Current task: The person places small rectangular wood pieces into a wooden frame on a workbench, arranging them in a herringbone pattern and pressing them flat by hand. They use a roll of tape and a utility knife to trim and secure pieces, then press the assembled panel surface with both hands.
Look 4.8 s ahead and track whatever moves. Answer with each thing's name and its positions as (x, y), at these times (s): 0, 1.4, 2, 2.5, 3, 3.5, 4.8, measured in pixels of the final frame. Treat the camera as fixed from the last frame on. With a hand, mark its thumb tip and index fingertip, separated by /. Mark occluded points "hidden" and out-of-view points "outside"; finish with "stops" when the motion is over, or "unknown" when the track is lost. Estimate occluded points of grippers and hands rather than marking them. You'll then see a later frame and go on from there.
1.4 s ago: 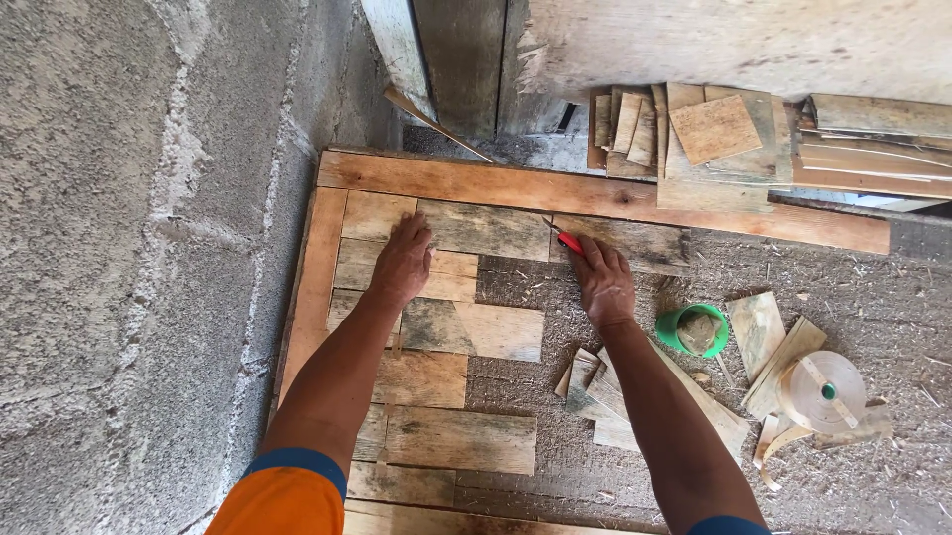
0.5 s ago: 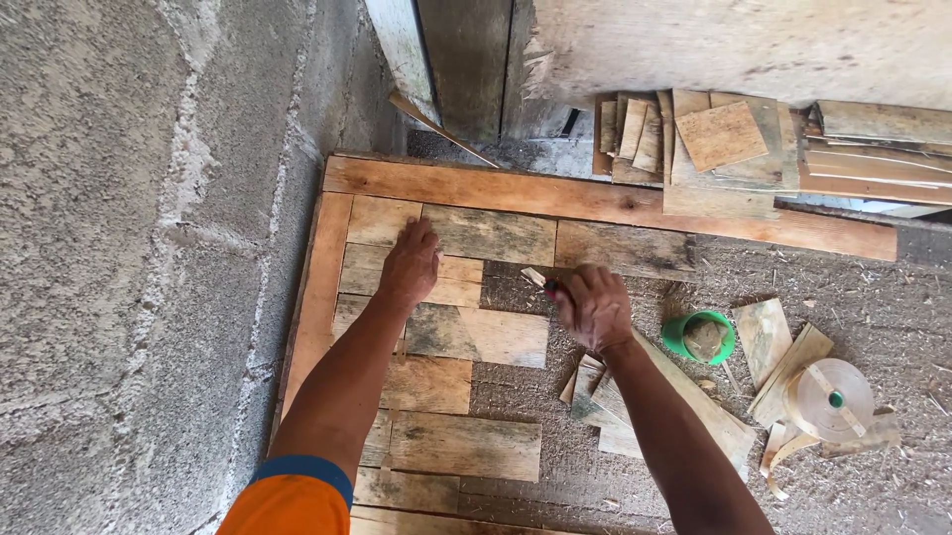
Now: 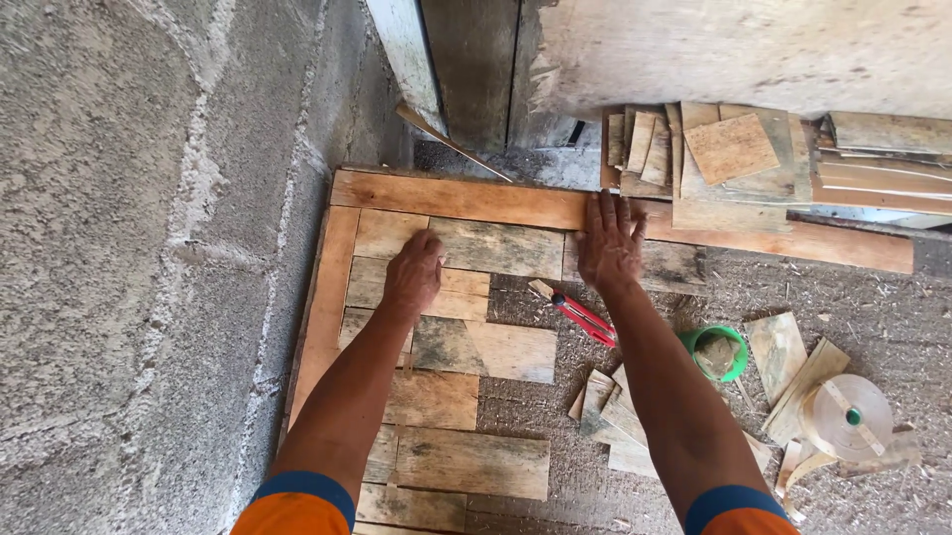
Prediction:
left hand: (442, 260)/(440, 247) (427, 248)/(426, 215) (425, 234)/(411, 209) (386, 227)/(365, 196) (389, 222)/(369, 193) (400, 220)/(373, 194) (437, 213)/(371, 189)

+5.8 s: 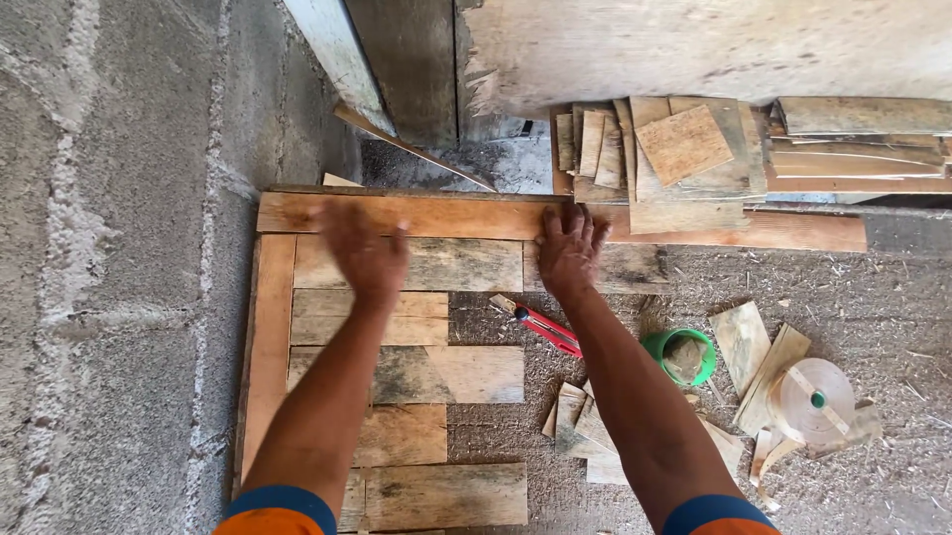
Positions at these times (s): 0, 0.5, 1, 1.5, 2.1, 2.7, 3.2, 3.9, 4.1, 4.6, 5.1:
left hand: (400, 220)/(356, 202) (532, 271)/(524, 228) (534, 274)/(522, 229) (531, 272)/(524, 227) stops
right hand: (536, 237)/(550, 204) (538, 236)/(553, 207) (597, 250)/(597, 223) (664, 263)/(681, 257) (659, 264)/(667, 269) stops

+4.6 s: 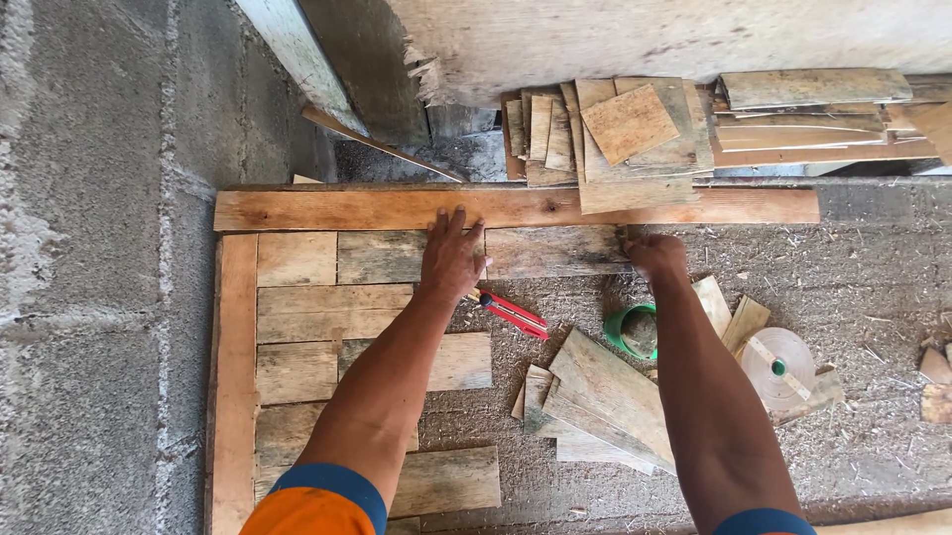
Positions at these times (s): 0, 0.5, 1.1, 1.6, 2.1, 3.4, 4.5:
red utility knife: (509, 312) (509, 312) (509, 312) (509, 312) (509, 312) (499, 313) (616, 477)
left hand: (490, 259)/(480, 216) (491, 259)/(481, 215) (488, 258)/(478, 215) (486, 258)/(476, 215) (479, 258)/(471, 213) (455, 494)/(427, 465) outside/(494, 510)
right hand: (625, 244)/(632, 250) (625, 247)/(631, 249) (620, 247)/(631, 246) (617, 244)/(629, 241) (645, 236)/(646, 236) (512, 323)/(514, 303) (635, 493)/(640, 483)

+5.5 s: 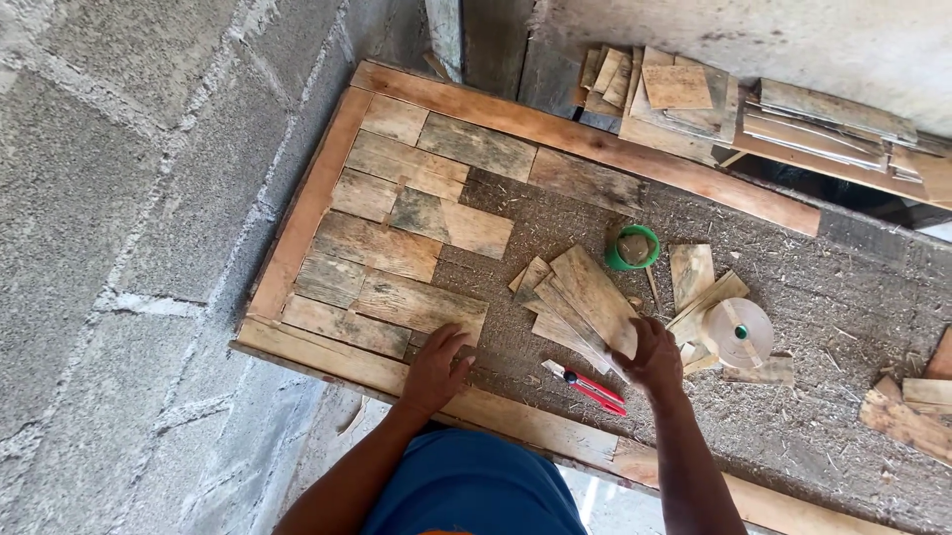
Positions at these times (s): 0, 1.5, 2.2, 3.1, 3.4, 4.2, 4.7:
light tan rectangular wood piece: (599, 300) (515, 202) stops
left hand: (470, 357)/(466, 334) (457, 232)/(453, 207) (452, 235)/(457, 207) (457, 227)/(458, 204) (461, 226)/(458, 204) (455, 228)/(458, 203) (453, 224)/(459, 207)
right hand: (605, 354)/(631, 317) (552, 235)/(558, 185) (548, 233)/(553, 186) (553, 231)/(576, 198) (551, 240)/(574, 215) stops

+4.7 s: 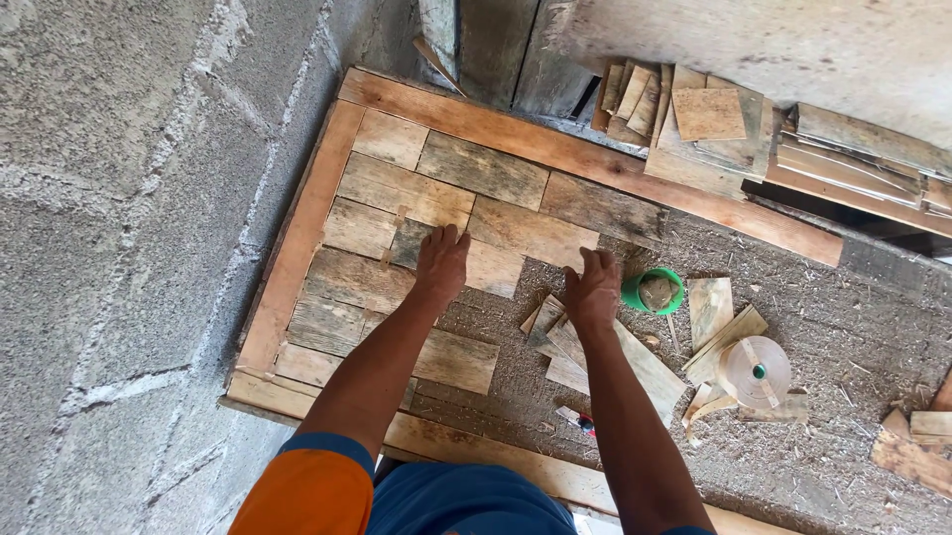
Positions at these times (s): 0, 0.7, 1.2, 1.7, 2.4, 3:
left hand: (457, 255)/(463, 235) (422, 257)/(398, 232) (423, 258)/(398, 231) (423, 257)/(398, 229) (474, 261)/(470, 231) (474, 261)/(468, 229)
right hand: (564, 272)/(584, 250) (521, 279)/(528, 275) (514, 281)/(525, 277) (528, 278)/(534, 272) (573, 272)/(595, 251) (574, 279)/(591, 251)

